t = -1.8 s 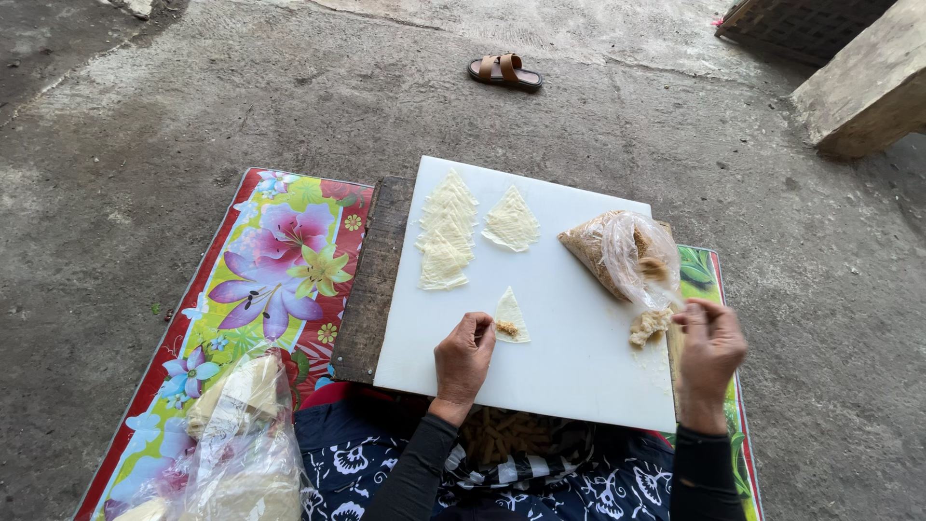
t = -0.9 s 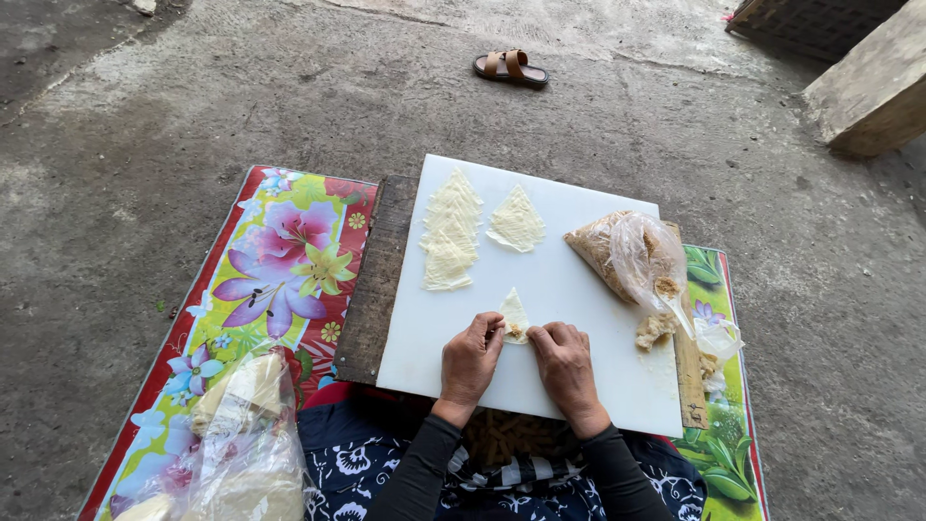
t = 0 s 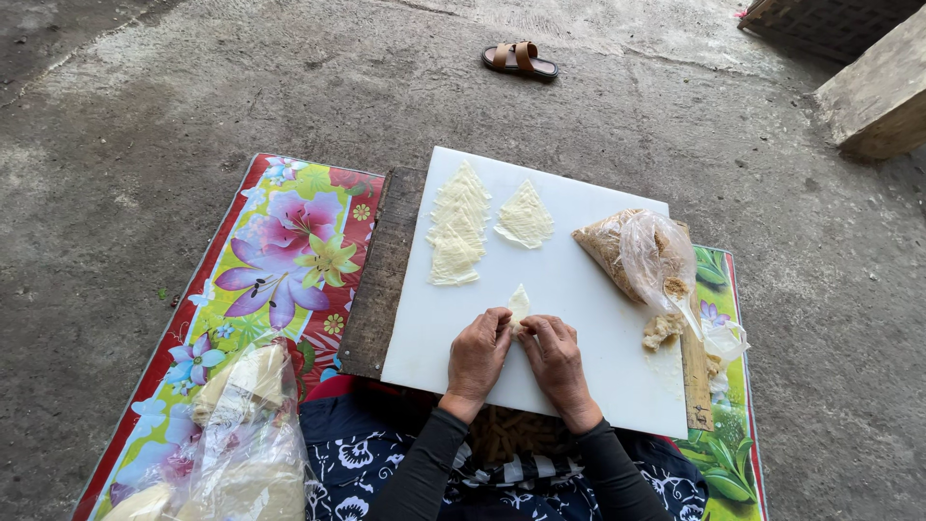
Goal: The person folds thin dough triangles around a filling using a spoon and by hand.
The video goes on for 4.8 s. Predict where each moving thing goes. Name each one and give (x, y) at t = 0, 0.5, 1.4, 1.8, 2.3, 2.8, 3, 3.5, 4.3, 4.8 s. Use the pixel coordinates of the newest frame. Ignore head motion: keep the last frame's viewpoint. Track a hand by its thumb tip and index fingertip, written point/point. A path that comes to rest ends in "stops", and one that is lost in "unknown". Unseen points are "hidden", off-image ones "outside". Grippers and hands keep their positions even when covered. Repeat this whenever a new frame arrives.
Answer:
thin dough triangle: (518, 314) (518, 311) (520, 299) (518, 299) (517, 298) (518, 302) (518, 299) (514, 296) (521, 285) (526, 343)
left hand: (513, 327)/(507, 313) (512, 336)/(511, 323) (514, 309)/(509, 303) (510, 308)/(506, 303) (510, 310)/(505, 307) (512, 306)/(506, 303) (513, 305)/(507, 304) (509, 289)/(500, 293) (490, 282)/(489, 288) (436, 282)/(419, 274)
right hand: (521, 334)/(524, 321) (521, 342)/(519, 323) (522, 313)/(522, 307) (517, 321)/(521, 316) (517, 319)/(523, 313) (519, 317)/(522, 307) (522, 311)/(523, 308) (513, 319)/(527, 291) (516, 302)/(532, 263) (534, 354)/(538, 345)

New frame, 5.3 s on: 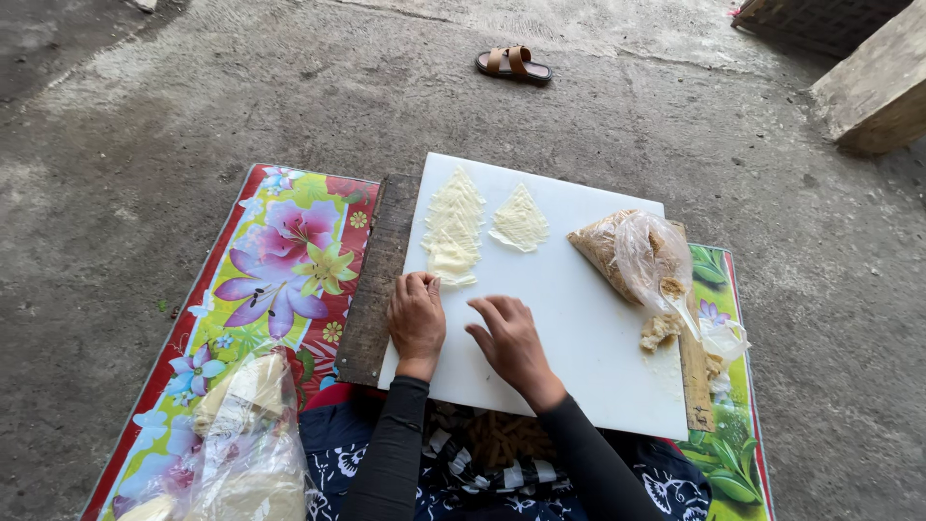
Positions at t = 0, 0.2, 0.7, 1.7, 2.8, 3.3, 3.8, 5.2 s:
small spoon: (680, 305) (680, 305) (680, 305) (680, 305) (684, 295) (680, 285) (674, 269) (522, 347)
thin dough triangle: (453, 271) (445, 271) (534, 237) (511, 328) (505, 345) stops
left hand: (437, 278)/(426, 281) (437, 279)/(427, 281) (440, 280)/(436, 270) (493, 331)/(486, 321) (491, 340)/(486, 335) (487, 337)/(484, 334) stops
right hand: (468, 329)/(471, 303) (446, 288)/(447, 267) (546, 237)/(546, 233) (528, 313)/(521, 297) (688, 307)/(705, 302) (684, 285)/(690, 281) (684, 275)/(682, 274) (544, 370)/(532, 346)

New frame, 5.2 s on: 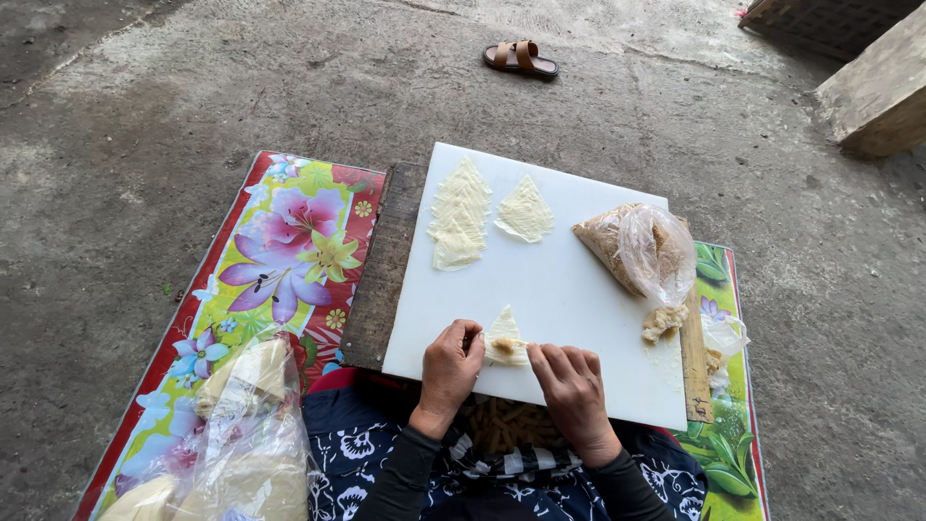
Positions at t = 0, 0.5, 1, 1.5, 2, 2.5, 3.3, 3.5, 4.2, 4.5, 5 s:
small spoon: (524, 344) (634, 296) (662, 266) (691, 282) (541, 335) (523, 345) (542, 333) (619, 297) (674, 278) stops
left hand: (481, 335)/(480, 332) (478, 334)/(478, 329) (479, 335)/(479, 332) (477, 334)/(477, 331) (475, 335)/(475, 330) (475, 335)/(475, 331) (478, 336)/(478, 331) (478, 337)/(479, 331) (490, 343)/(490, 331) stops
right hand: (545, 367)/(533, 344) (646, 317)/(652, 315) (661, 273)/(662, 269) (703, 278)/(702, 276) (557, 340)/(554, 335) (537, 348)/(537, 341) (556, 339)/(554, 333) (635, 313)/(633, 306) (551, 360)/(554, 344) (529, 371)/(530, 356) (516, 359)/(512, 349)

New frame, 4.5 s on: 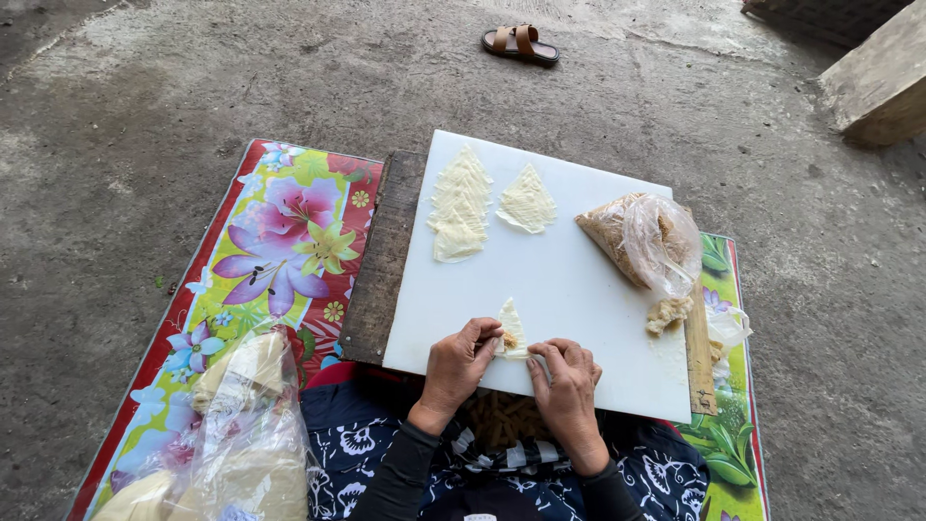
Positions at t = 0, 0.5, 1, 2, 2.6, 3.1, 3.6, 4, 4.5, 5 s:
thin dough triangle: (511, 334) (508, 331) (509, 323) (507, 322) (506, 316) (507, 312) (507, 313) (508, 308) (505, 304) (500, 294)
left hand: (497, 337)/(497, 320) (500, 336)/(497, 320) (501, 340)/(500, 326) (499, 350)/(500, 334) (501, 323)/(498, 312) (500, 335)/(498, 324) (502, 321)/(494, 315) (501, 317)/(495, 312) (499, 309)/(489, 308) (486, 295)/(485, 292)
right hand: (531, 362)/(533, 347) (519, 349)/(515, 339) (509, 350)/(510, 339) (514, 344)/(512, 333) (514, 328)/(516, 318) (510, 331)/(510, 324) (508, 329)/(510, 323) (509, 324)/(510, 319) (521, 333)/(514, 310) (528, 314)/(516, 275)

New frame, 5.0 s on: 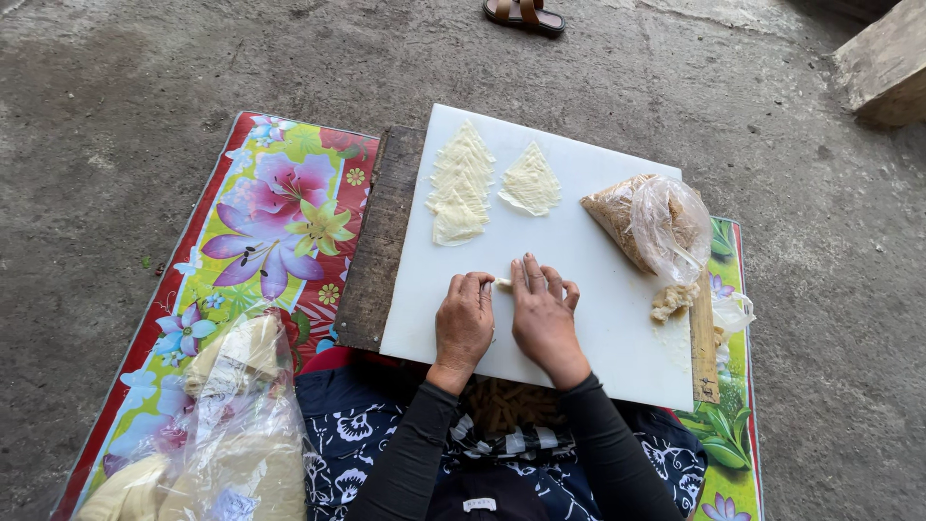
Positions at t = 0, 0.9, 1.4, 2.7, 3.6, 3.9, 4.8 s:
thin dough triangle: hidden (457, 228) (457, 228) (511, 200) (508, 302) stops
left hand: (488, 284)/(486, 281) (488, 286)/(487, 283) (488, 287)/(486, 284) (517, 196)/(506, 182) (485, 299)/(477, 293) stops
right hand: (531, 304)/(519, 263) (507, 295)/(512, 271) (509, 284)/(512, 261) (569, 323)/(567, 313) (688, 259)/(699, 250) (683, 254)/(690, 247) (704, 277)/(699, 270)

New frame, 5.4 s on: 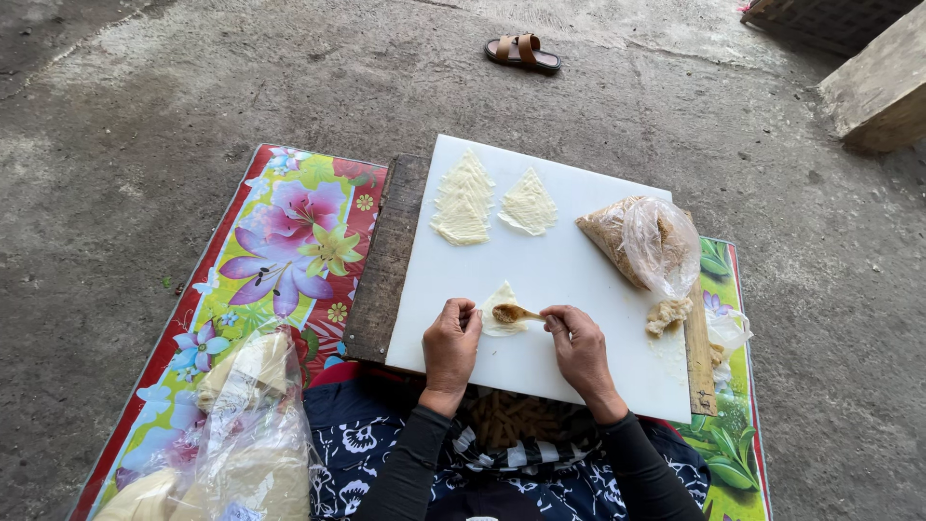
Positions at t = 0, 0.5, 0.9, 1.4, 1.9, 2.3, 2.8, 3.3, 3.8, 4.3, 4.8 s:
small spoon: (524, 314) (519, 310) (522, 309) (679, 267) (671, 273) stops
left hand: (479, 311)/(473, 307) (478, 312)/(472, 308) (478, 310)/(473, 309) (475, 308)/(473, 301) (484, 316)/(481, 306) (488, 318)/(484, 304) (492, 319)/(487, 304) (492, 320)/(487, 301) (493, 319)/(491, 310) (497, 330)/(494, 315) (493, 333)/(490, 319)
right hand: (547, 318)/(543, 313) (543, 315)/(541, 308) (546, 315)/(543, 308) (707, 285)/(701, 279) (667, 286)/(682, 276) (528, 341)/(531, 323) (527, 322)/(516, 314) (503, 324)/(502, 317) (501, 332)/(500, 318) stops

